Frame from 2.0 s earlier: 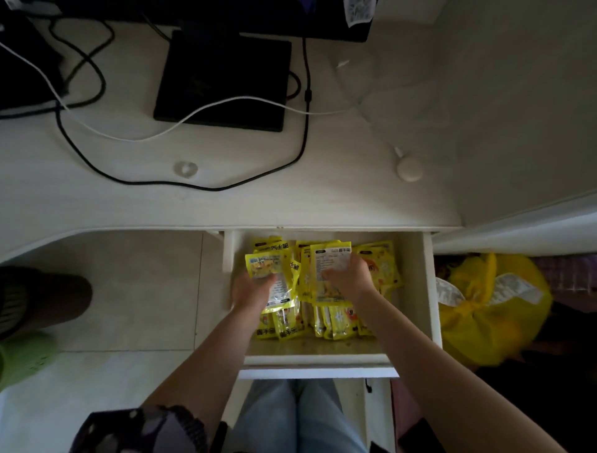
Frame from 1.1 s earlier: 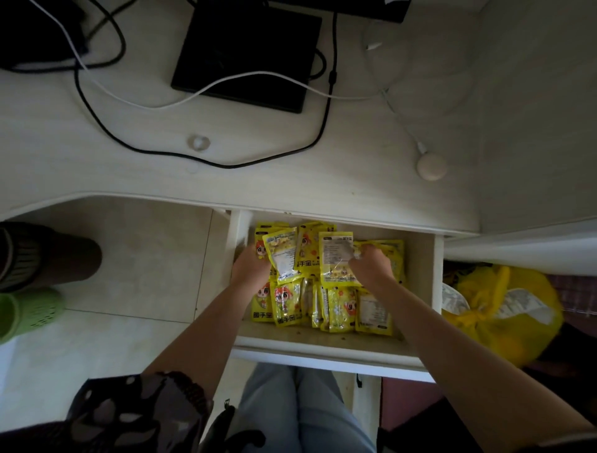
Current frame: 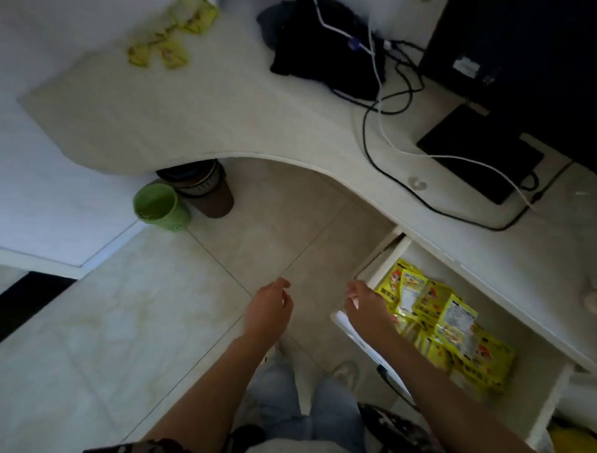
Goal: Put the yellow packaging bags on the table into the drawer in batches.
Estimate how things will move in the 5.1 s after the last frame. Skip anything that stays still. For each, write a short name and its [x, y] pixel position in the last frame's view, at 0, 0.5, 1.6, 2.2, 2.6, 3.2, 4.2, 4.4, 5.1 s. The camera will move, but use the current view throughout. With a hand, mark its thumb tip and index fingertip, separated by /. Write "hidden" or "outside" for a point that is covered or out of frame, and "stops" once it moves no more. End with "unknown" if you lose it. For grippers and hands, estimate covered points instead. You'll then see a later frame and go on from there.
bunch of yellow packets: [139, 55] [139, 55] [139, 55] [139, 55] [139, 55] [145, 58] [139, 56] [140, 39] [156, 44]
bunch of yellow packets: [173, 55] [173, 55] [173, 55] [173, 55] [173, 55] [174, 53] [178, 37] [175, 16] [171, 24]
left hand: [286, 290]/[289, 280] [174, 246]/[177, 239] [128, 122]/[131, 121] [111, 77]/[115, 76] [120, 62]/[124, 63] [135, 43]/[127, 46] [133, 49]/[127, 46] [132, 32]/[129, 31] [150, 34]/[147, 34]
right hand: [350, 299]/[348, 290] [246, 236]/[248, 227] [183, 94]/[185, 91] [163, 57]/[166, 56] [169, 44]/[174, 44] [168, 51]/[188, 44] [172, 37]/[184, 33] [166, 12]/[180, 12] [167, 17]/[179, 16]

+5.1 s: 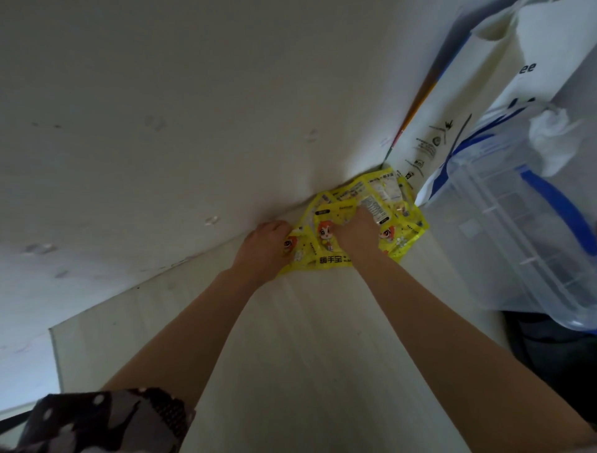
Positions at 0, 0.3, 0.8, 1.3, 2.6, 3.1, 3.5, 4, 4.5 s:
bunch of yellow packets: [296, 250] [293, 256] [298, 266] [333, 226] [357, 208] [328, 246] [307, 340] outside outside
bunch of yellow packets: [336, 235] [327, 238] [360, 236] [423, 268] [409, 257] [427, 293] [444, 378] outside outside
left hand: [294, 248]/[288, 236] [292, 260]/[286, 243] [292, 275]/[283, 246] [339, 232]/[329, 227] [369, 210]/[350, 214] [333, 246]/[318, 245] [304, 341]/[294, 328] outside outside
right hand: [333, 223]/[350, 214] [319, 222]/[339, 215] [352, 220]/[366, 212] [419, 258]/[419, 256] [406, 247]/[409, 243] [425, 281]/[427, 278] [442, 355]/[442, 353] outside outside

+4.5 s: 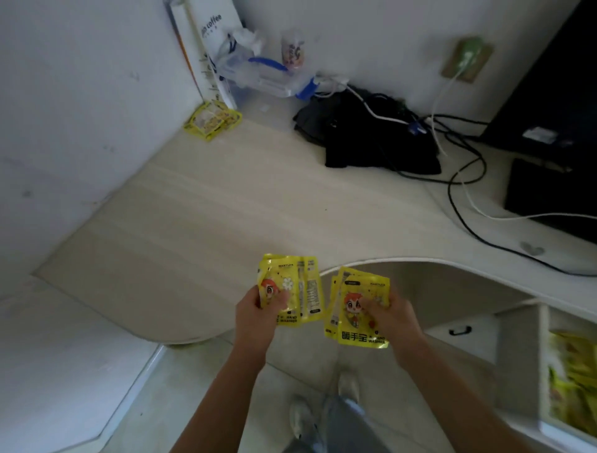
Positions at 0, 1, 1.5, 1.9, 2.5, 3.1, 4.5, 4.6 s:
bunch of yellow packets: [290, 289] outside outside outside outside outside hidden hidden
bunch of yellow packets: [359, 308] outside outside outside outside outside hidden hidden
left hand: [286, 293]/[284, 290] outside/[592, 429] outside outside/[585, 388] outside outside/[595, 404] [317, 424]/[304, 408] [300, 395]/[288, 383]
right hand: [362, 300]/[361, 300] outside outside outside outside outside [373, 358]/[358, 340] [353, 334]/[340, 318]

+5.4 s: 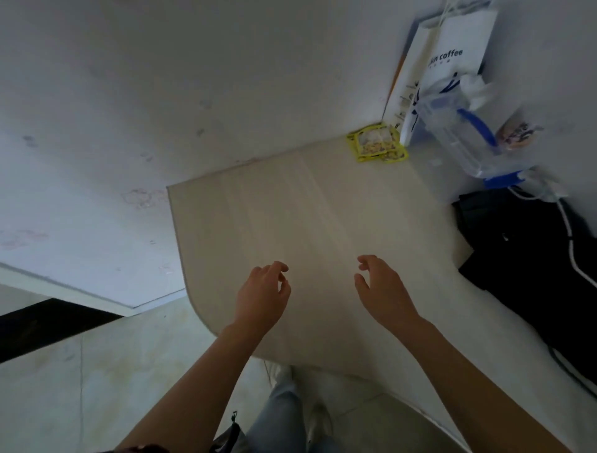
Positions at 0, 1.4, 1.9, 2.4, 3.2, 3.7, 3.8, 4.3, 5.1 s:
bunch of yellow packets: [372, 142] [372, 142] [356, 150] [344, 159] [352, 156] [349, 163] [348, 162] [331, 181] [284, 311]
bunch of yellow packets: [382, 143] [382, 143] [384, 145] [384, 157] [383, 158] [379, 161] [381, 160] [382, 183] [353, 336]
left hand: [285, 276]/[286, 265] [364, 155]/[365, 139] [356, 167]/[360, 151] [343, 171]/[337, 161] [345, 147]/[364, 138] [346, 154]/[358, 148] [343, 156]/[354, 148] [333, 182]/[327, 177] [290, 309]/[289, 303]
right hand: [358, 272]/[359, 256] [385, 149]/[387, 140] [384, 158]/[388, 146] [381, 158]/[399, 154] [385, 159]/[396, 146] [384, 161]/[390, 152] [383, 160]/[389, 152] [385, 181]/[393, 173] [350, 345]/[371, 334]

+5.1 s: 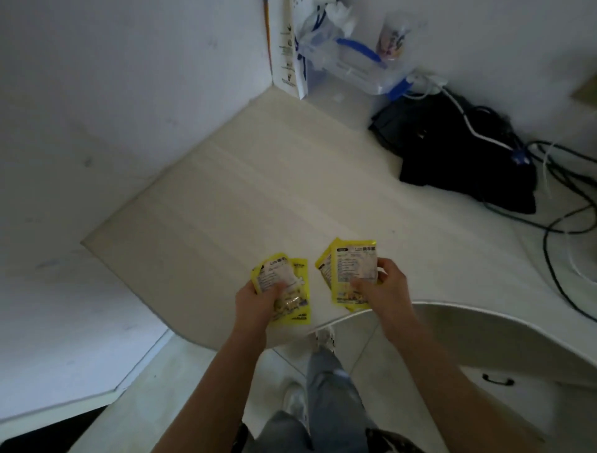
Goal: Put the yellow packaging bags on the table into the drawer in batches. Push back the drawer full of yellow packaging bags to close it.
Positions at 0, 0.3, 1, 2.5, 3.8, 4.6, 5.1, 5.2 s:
bunch of yellow packets: [283, 289] [322, 340] outside outside outside stops
bunch of yellow packets: [351, 274] [400, 345] outside outside outside stops
left hand: [287, 284]/[282, 280] [326, 335]/[322, 327] outside outside outside outside outside outside
right hand: [353, 282]/[364, 263] [401, 356]/[416, 336] outside outside outside outside outside outside

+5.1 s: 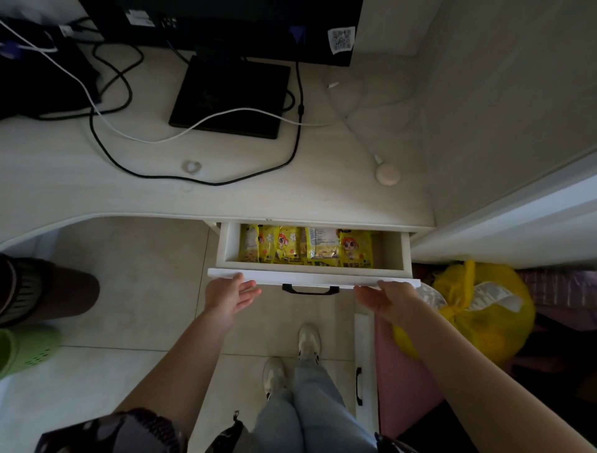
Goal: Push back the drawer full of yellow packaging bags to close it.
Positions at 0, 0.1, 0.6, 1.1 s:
white wooden drawer: [314, 250] [314, 245] [315, 234] [314, 234]
left hand: [243, 276]/[246, 279] [242, 263]/[246, 266] [248, 238]/[252, 238] [256, 239]/[248, 230]
right hand: [379, 284]/[373, 286] [377, 274]/[372, 274] [376, 244]/[371, 242] [377, 241]/[370, 237]

